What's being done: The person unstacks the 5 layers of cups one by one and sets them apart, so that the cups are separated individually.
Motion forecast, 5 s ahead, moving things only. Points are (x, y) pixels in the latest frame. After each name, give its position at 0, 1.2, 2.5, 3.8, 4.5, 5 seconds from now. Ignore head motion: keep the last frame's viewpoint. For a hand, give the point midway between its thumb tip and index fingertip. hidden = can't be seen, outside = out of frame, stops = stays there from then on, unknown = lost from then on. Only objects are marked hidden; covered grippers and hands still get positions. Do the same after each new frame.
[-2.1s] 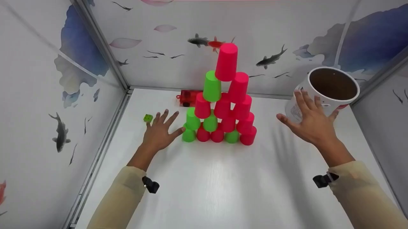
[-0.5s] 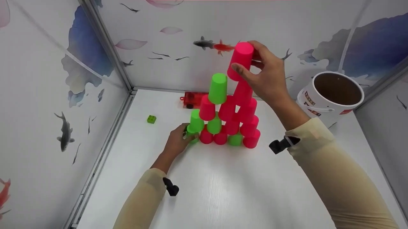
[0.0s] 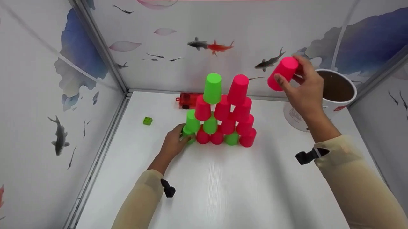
pink plastic cup: (283, 73) (278, 137) stops
pink plastic cup: (238, 90) (238, 90) (238, 90) (290, 108) (298, 136) (295, 138)
right hand: (285, 69) (282, 134) (243, 84) (292, 103) (300, 132) (296, 135)

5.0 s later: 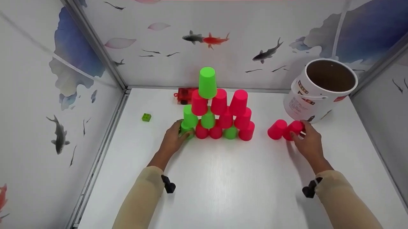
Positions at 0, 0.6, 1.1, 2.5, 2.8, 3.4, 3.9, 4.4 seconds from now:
green plastic cup: (207, 83) (207, 83) (207, 83) (207, 83) (207, 83) (208, 82) (237, 74) (280, 84)
right hand: (296, 127) (296, 128) (296, 128) (264, 86) (229, 79) (209, 79) (239, 71) (282, 80)

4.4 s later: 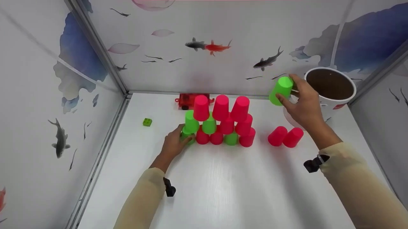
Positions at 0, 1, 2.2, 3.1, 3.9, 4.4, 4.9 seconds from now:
green plastic cup: (281, 91) (313, 135) (310, 137) stops
pink plastic cup: (240, 109) (240, 109) (240, 109) (240, 109) (244, 106) (272, 111) (281, 131)
right hand: (283, 88) (313, 130) (303, 116) (245, 104) (247, 105) (273, 109) (284, 128)

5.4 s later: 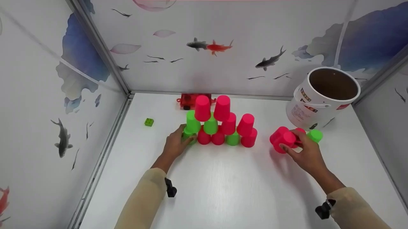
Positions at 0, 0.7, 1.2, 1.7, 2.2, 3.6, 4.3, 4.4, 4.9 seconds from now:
pink plastic cup: (284, 142) (281, 150) stops
pink plastic cup: (222, 108) (222, 108) (222, 108) (222, 108) (222, 108) (225, 106) (246, 106) (249, 108) (269, 114)
right hand: (287, 141) (284, 149) (285, 146) (271, 124) (244, 109) (226, 105) (248, 104) (251, 105) (272, 112)

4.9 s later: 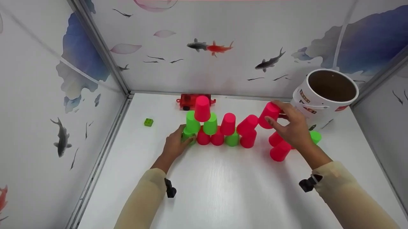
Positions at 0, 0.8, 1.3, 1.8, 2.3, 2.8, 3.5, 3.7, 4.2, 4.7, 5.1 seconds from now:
pink plastic cup: (269, 115) (305, 134) (303, 150) (299, 155) (296, 155) stops
pink plastic cup: (202, 109) (202, 109) (202, 109) (202, 109) (202, 109) (202, 109) (202, 109) (202, 109) (204, 109) (228, 103) (251, 105)
right hand: (271, 113) (305, 130) (302, 147) (299, 152) (301, 144) (271, 114) (214, 105) (207, 104) (204, 106) (229, 101) (252, 102)

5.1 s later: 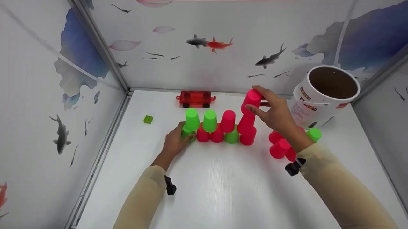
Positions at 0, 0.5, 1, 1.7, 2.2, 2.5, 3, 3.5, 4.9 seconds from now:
pink plastic cup: (251, 102) (273, 111) (295, 121) (322, 142) (313, 154) stops
right hand: (252, 99) (275, 107) (296, 119) (323, 138) (315, 151) (315, 150) (318, 140) (279, 125) (249, 119)

